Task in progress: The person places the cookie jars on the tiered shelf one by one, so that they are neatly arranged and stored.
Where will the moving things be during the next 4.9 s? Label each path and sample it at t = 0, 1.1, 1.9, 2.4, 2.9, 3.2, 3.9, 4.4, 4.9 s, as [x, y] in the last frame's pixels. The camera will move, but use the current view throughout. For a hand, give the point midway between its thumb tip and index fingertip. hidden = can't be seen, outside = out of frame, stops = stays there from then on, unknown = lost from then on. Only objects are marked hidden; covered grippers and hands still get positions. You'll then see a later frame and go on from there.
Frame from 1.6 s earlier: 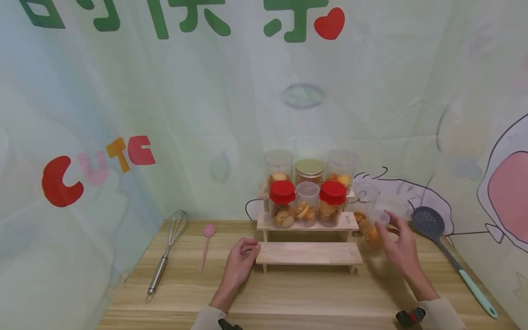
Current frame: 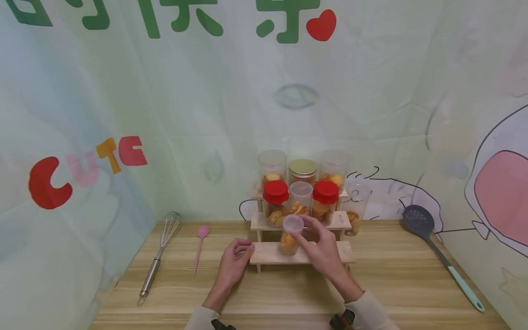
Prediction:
tall clear cookie jar with star: [355, 209] [355, 209] [355, 209] [355, 208] [358, 213] [361, 216] [368, 221] [343, 226] [325, 231]
right hand: [284, 224] [307, 217] [353, 198] [347, 196] [350, 197] [354, 198] [363, 202] [340, 210] [319, 215]

